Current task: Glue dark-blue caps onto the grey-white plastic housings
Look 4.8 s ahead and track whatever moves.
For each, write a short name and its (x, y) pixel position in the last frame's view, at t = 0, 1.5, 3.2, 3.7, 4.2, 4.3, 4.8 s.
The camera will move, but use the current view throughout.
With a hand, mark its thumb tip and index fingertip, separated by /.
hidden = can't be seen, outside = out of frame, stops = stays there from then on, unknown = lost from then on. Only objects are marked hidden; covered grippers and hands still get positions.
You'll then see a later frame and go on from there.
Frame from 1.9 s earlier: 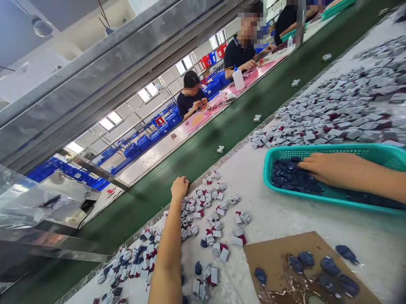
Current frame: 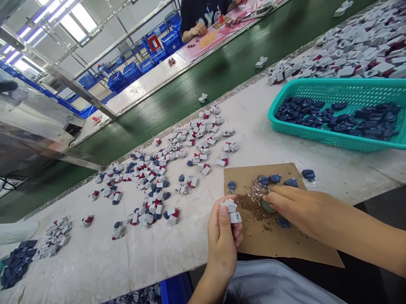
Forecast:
grey-white plastic housing: (232, 211) (244, 217) (192, 211) (186, 204) stops
dark-blue cap: hidden (257, 222) (194, 203) (184, 197) stops
grey-white plastic housing: (203, 98) (203, 98) (203, 98) (154, 121) (145, 125) (152, 141) (189, 191)
left hand: (223, 202)/(237, 200) (241, 219)/(244, 205) (197, 214)/(197, 208) (157, 123)/(152, 118) (149, 139)/(148, 149) (150, 147)/(150, 155) (193, 192)/(188, 185)
right hand: (281, 202)/(269, 208) (249, 222)/(259, 229) (256, 151)/(239, 169) unknown

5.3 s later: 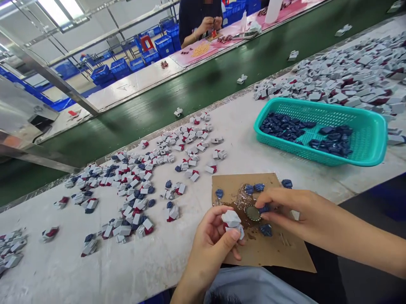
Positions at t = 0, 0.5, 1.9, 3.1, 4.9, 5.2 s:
grey-white plastic housing: (233, 223) (222, 219) (230, 230) (165, 204) stops
dark-blue cap: (264, 208) hidden (244, 236) (173, 204) stops
grey-white plastic housing: (178, 112) (178, 112) (178, 112) (178, 112) (213, 221) (216, 224)
left hand: (241, 230)/(234, 212) (230, 226)/(225, 211) (231, 232)/(238, 226) (165, 207)/(160, 190) (225, 222)/(217, 217) (225, 229)/(211, 213)
right hand: (260, 211)/(257, 213) (265, 212)/(260, 225) (240, 226)/(244, 234) unknown

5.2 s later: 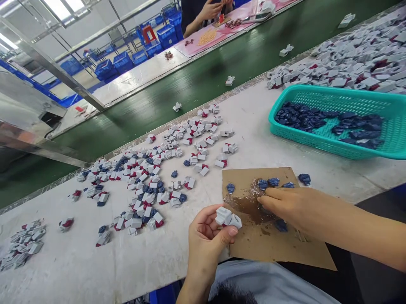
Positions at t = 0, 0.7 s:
grey-white plastic housing: (228, 219) (252, 227)
left hand: (241, 224)/(224, 207) (269, 247)/(246, 223)

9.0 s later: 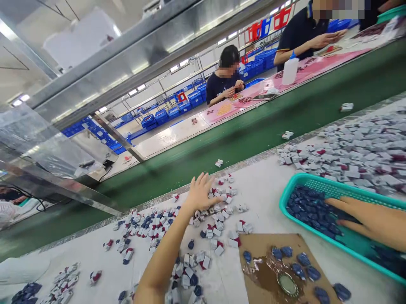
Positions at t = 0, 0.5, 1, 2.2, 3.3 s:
grey-white plastic housing: (219, 163) (204, 163) (213, 297) outside outside
dark-blue cap: hidden hidden (333, 287) hidden outside
left hand: (221, 194)/(215, 177) (210, 164)/(206, 161) (207, 282)/(206, 259) outside/(249, 291) outside

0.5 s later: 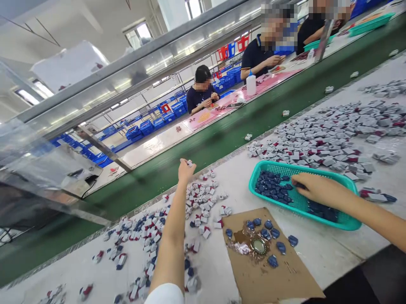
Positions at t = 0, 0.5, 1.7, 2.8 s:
grey-white plastic housing: (189, 163) (201, 264) (224, 266) (235, 276)
dark-blue cap: hidden (282, 233) hidden (244, 271)
left hand: (194, 163)/(191, 161) (195, 256)/(195, 242) (229, 268)/(230, 256) (254, 285)/(244, 279)
right hand: (295, 185)/(294, 187) (280, 238)/(276, 226) (256, 247)/(267, 255) (241, 273)/(249, 284)

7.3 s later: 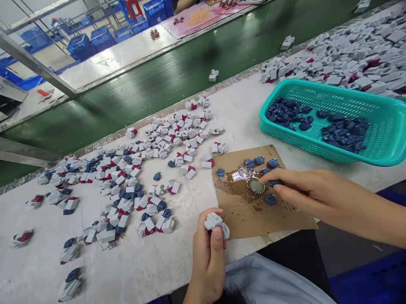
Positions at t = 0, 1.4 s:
grey-white plastic housing: (216, 225) (223, 220)
left hand: (215, 222)/(223, 215) (227, 226)/(225, 208)

